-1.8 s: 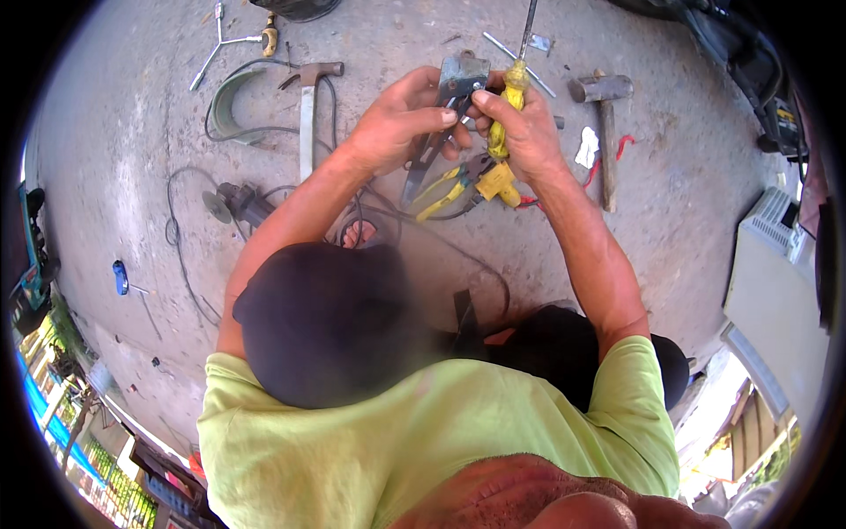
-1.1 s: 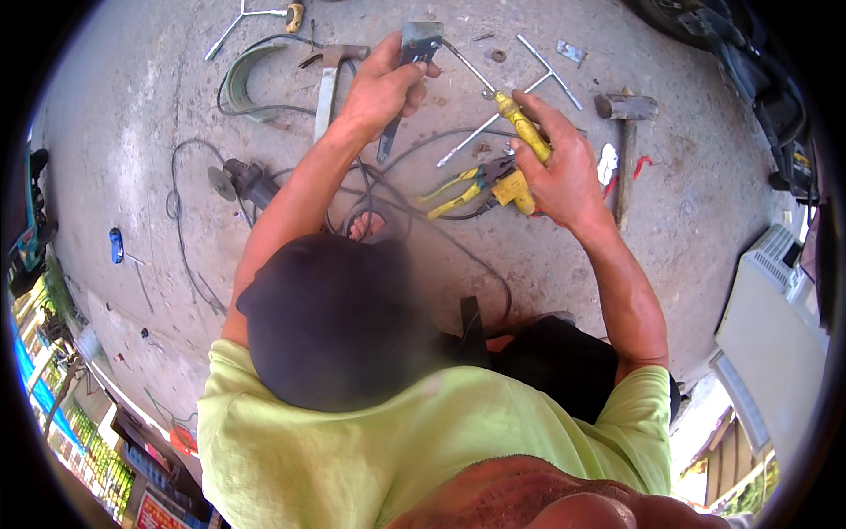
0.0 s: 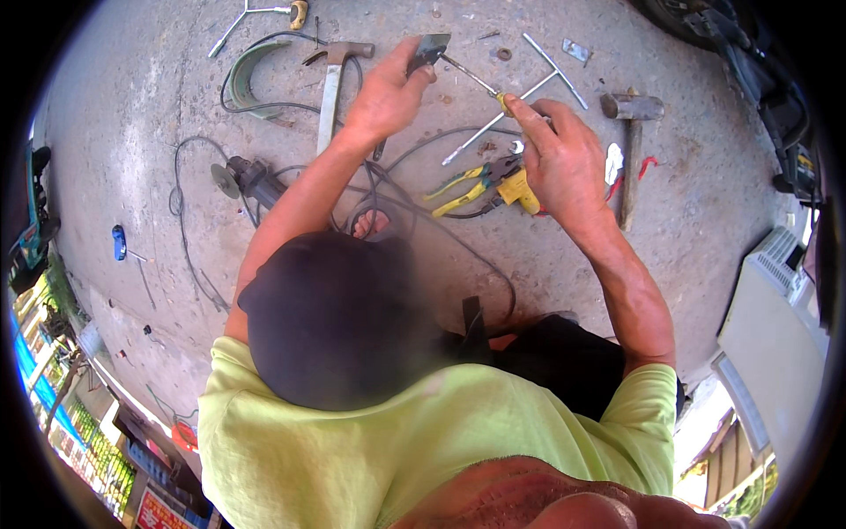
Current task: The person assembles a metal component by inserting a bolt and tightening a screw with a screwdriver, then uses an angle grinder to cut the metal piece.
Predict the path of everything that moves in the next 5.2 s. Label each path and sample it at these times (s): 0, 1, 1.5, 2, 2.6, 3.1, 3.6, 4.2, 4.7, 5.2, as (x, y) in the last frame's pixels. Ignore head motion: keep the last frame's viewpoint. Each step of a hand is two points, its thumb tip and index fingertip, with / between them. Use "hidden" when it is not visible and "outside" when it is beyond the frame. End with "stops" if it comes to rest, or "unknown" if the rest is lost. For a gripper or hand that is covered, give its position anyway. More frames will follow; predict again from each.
black slotted metal arm with silver bracket plate: (420, 61) (430, 112) (427, 117) (420, 117) (424, 118) (420, 124) (419, 113) (421, 121) stops
yellow-handled screwdriver: (505, 103) (487, 150) stops
left hand: (428, 71)/(425, 46) (428, 125)/(421, 108) (427, 129)/(415, 116) (425, 129)/(411, 113) (430, 129)/(417, 116) stops
right hand: (535, 137)/(514, 100) (497, 169)/(496, 143) (495, 166)/(492, 144) (488, 149)/(485, 153) (497, 169)/(481, 144) (498, 161)/(487, 135) (496, 151)/(494, 139) (500, 159)/(489, 135) (495, 147)/(490, 143) (501, 157)/(501, 141)

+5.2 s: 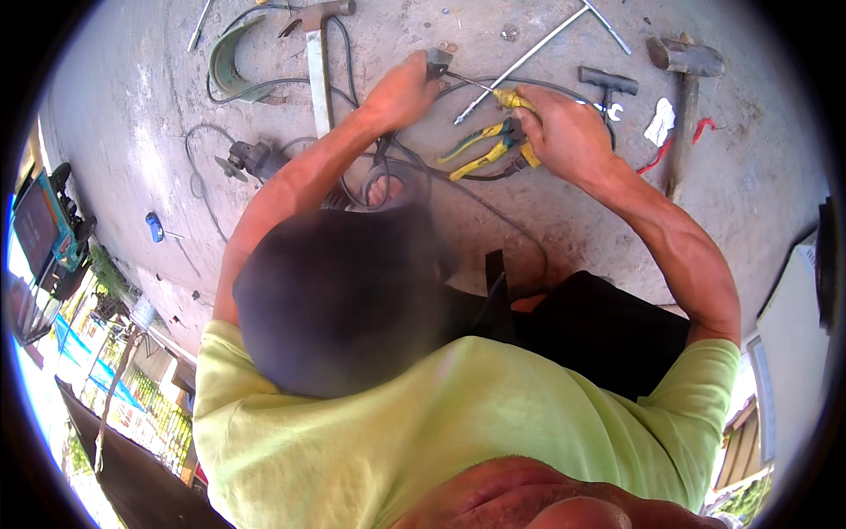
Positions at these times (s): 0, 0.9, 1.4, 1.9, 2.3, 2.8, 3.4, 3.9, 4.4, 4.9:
black slotted metal arm with silver bracket plate: (434, 69) (413, 56) (495, 46) (511, 53) (490, 44) (531, 18) (478, 76) (507, 53) outside hidden
yellow-handled screwdriver: (506, 98) (543, 84) (555, 72) stops
small silver wrench: hidden hidden (483, 70) (482, 64) (467, 61) (424, 73) (380, 42) (417, 42) (444, 47) (444, 73)
left hand: (439, 81)/(425, 67) (439, 70)/(420, 57) (506, 74)/(486, 26) (499, 82)/(484, 34) (489, 72)/(481, 39) (458, 38)/(465, 33) (441, 24)/(437, 30) (435, 24)/(439, 27) (441, 55)/(435, 35) (436, 52)/(430, 34)
right hand: (522, 113)/(523, 92) (553, 93)/(546, 93) (492, 128)/(512, 75) (505, 120)/(495, 81) (499, 113)/(499, 80) (538, 75)/(520, 67) (497, 97)/(484, 95) (546, 36)/(536, 24) (736, 35)/(720, 16) unknown

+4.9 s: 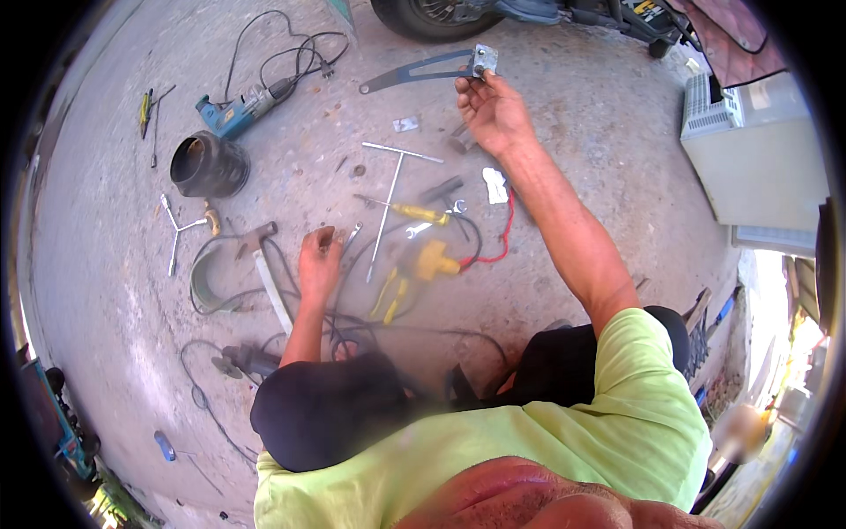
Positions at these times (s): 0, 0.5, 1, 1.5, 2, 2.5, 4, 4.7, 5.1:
black slotted metal arm with silver bracket plate: (439, 67) (449, 126) (418, 153) (383, 185) (357, 220) (360, 231) (337, 227) (354, 244) (348, 255)
gray angle grinder: (254, 361) (254, 361) (254, 361) (254, 361) (254, 361) (254, 361) (256, 283) (262, 293) (251, 296)
left hand: (336, 241)/(329, 230) (345, 196)/(344, 178) (371, 145)/(380, 147) (331, 171)/(344, 172) (313, 228)/(324, 222) (318, 244)/(322, 234) (253, 252)/(276, 243) (251, 252)/(289, 232) (238, 245)/(274, 226)
right hand: (486, 72)/(471, 72) (435, 95)/(437, 95) (418, 138)/(419, 141) (400, 205)/(395, 209) (375, 240)/(370, 242) (374, 258)/(360, 255) (322, 275)/(339, 270) (342, 275)/(340, 277) (338, 297)/(331, 286)

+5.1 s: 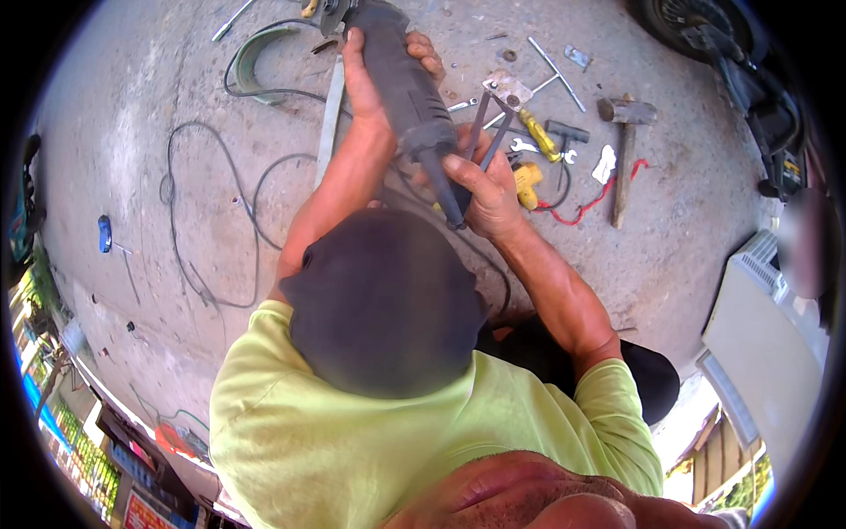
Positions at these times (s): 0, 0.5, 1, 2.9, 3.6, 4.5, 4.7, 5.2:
black slotted metal arm with silver bracket plate: (490, 124) (475, 128) (483, 113) (475, 105) stops
gray angle grinder: (400, 86) (397, 87) (403, 109) (435, 131) stops
left hand: (347, 32)/(410, 38) (346, 34)/(410, 41) (396, 64)/(403, 75) (445, 119)/(423, 111) stops
right hand: (450, 158)/(439, 140) (421, 169)/(421, 152) (462, 148)/(461, 132) (476, 121)/(456, 125) (475, 121)/(453, 124) unknown

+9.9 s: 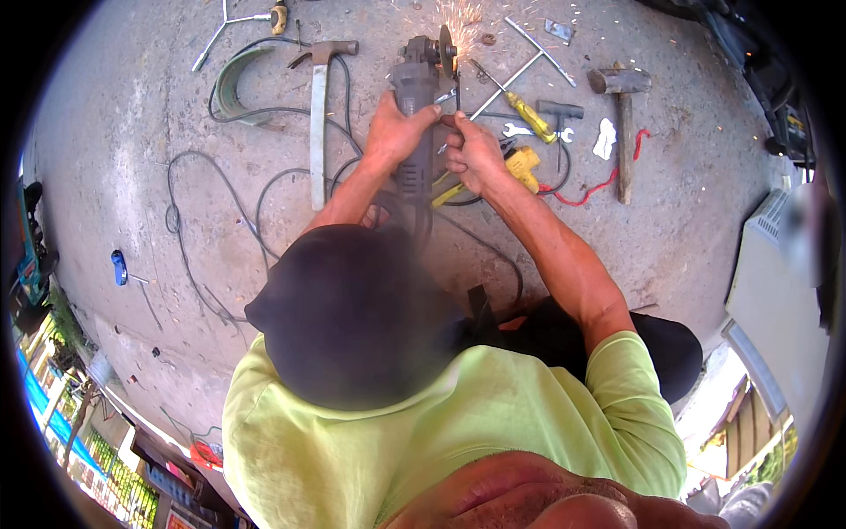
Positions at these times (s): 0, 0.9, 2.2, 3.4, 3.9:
black slotted metal arm with silver bracket plate: (459, 90) (459, 92) (436, 103) (422, 90) (493, 51)
gray angle grinder: (415, 119) (418, 118) (363, 119) (283, 142) (279, 187)
left hand: (431, 109)/(408, 101) (438, 107)/(406, 99) (322, 84)/(355, 78) (260, 131)/(289, 117) (264, 179)/(287, 162)
right hand: (457, 114)/(441, 123) (458, 114)/(441, 122) (422, 150)/(417, 131) (441, 125)/(423, 133) (515, 75)/(505, 103)

